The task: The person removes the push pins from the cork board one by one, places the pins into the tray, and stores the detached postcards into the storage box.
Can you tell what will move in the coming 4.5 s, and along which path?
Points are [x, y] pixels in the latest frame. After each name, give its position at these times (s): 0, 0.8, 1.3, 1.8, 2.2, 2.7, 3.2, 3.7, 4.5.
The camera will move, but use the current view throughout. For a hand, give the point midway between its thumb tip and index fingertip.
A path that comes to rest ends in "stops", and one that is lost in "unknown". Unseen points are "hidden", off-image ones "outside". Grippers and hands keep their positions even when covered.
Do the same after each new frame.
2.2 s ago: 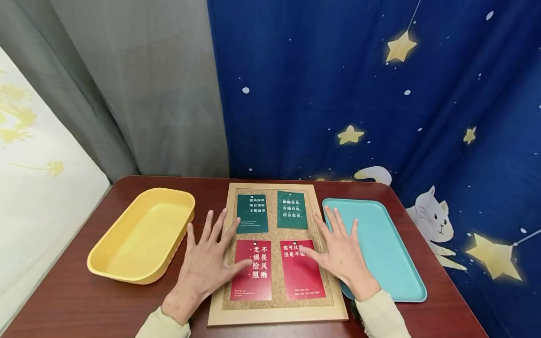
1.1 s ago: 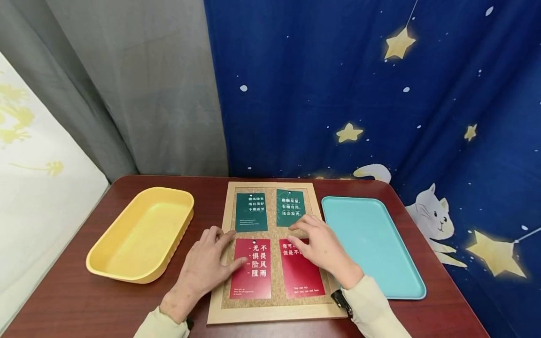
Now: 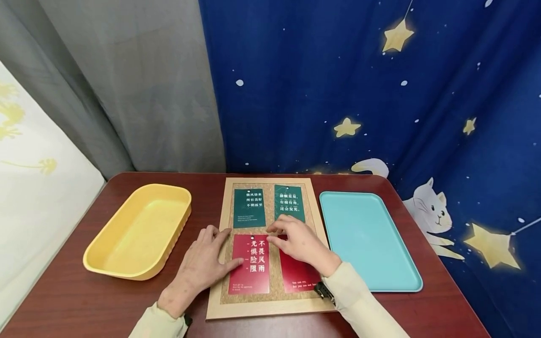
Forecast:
left hand: [231, 246] [239, 259] stops
right hand: [262, 237] [250, 240] stops

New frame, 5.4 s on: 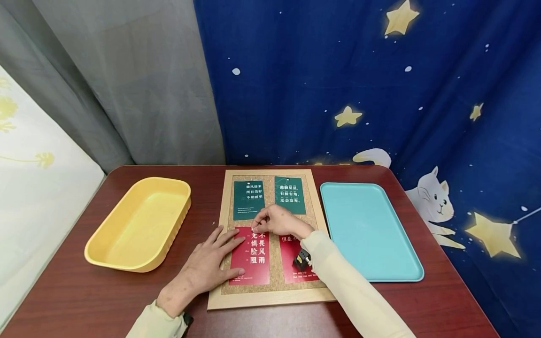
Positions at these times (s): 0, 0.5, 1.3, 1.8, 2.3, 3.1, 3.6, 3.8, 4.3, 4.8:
small metal push pin: [253, 229] [253, 229] [253, 227] [255, 225] [263, 217] [277, 213] [291, 208] [297, 207] [307, 205] [317, 205]
right hand: [247, 232] [248, 233] [249, 229] [251, 225] [259, 216] [274, 211] [286, 207] [292, 206] [304, 204] [313, 204]

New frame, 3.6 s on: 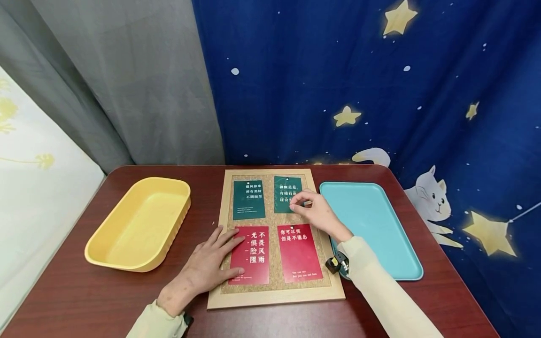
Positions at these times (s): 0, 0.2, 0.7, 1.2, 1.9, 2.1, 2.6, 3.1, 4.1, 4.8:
small metal push pin: [290, 208] [296, 207] [306, 205] [315, 205] [327, 206] [330, 207] [333, 210] [337, 213] [337, 214] hidden
right hand: [285, 207] [291, 206] [303, 204] [312, 204] [324, 205] [325, 205] [329, 208] [332, 213] [332, 212] [317, 214]

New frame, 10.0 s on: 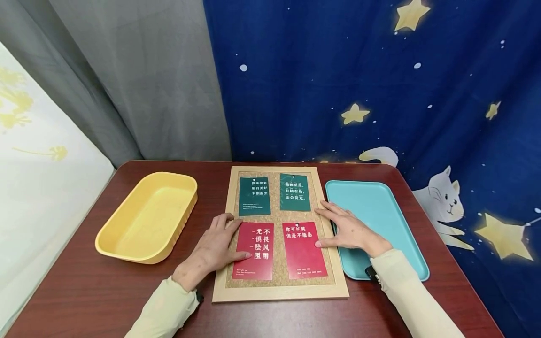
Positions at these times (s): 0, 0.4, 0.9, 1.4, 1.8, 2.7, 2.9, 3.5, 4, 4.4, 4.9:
red postcard with large vertical white text: [254, 251] [254, 249] [254, 246] [253, 237] [251, 237] [240, 229] [236, 225] [217, 215] [206, 207] [196, 206] [183, 204]
left hand: [241, 237] [242, 236] [242, 231] [239, 223] [237, 222] [227, 214] [222, 211] [201, 201] [189, 193] [176, 193] [162, 192]

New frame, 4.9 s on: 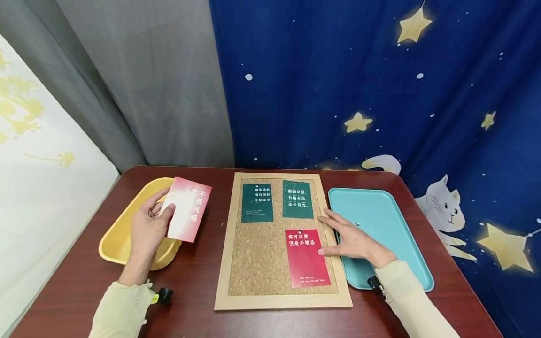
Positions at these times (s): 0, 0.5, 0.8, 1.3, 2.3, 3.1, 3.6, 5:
red postcard with large vertical white text: [186, 209] [177, 208] [173, 208] [163, 211] [167, 222] [166, 226] stops
left hand: [165, 197] [156, 196] [150, 196] [142, 197] [149, 209] [149, 213] [149, 211] [219, 212]

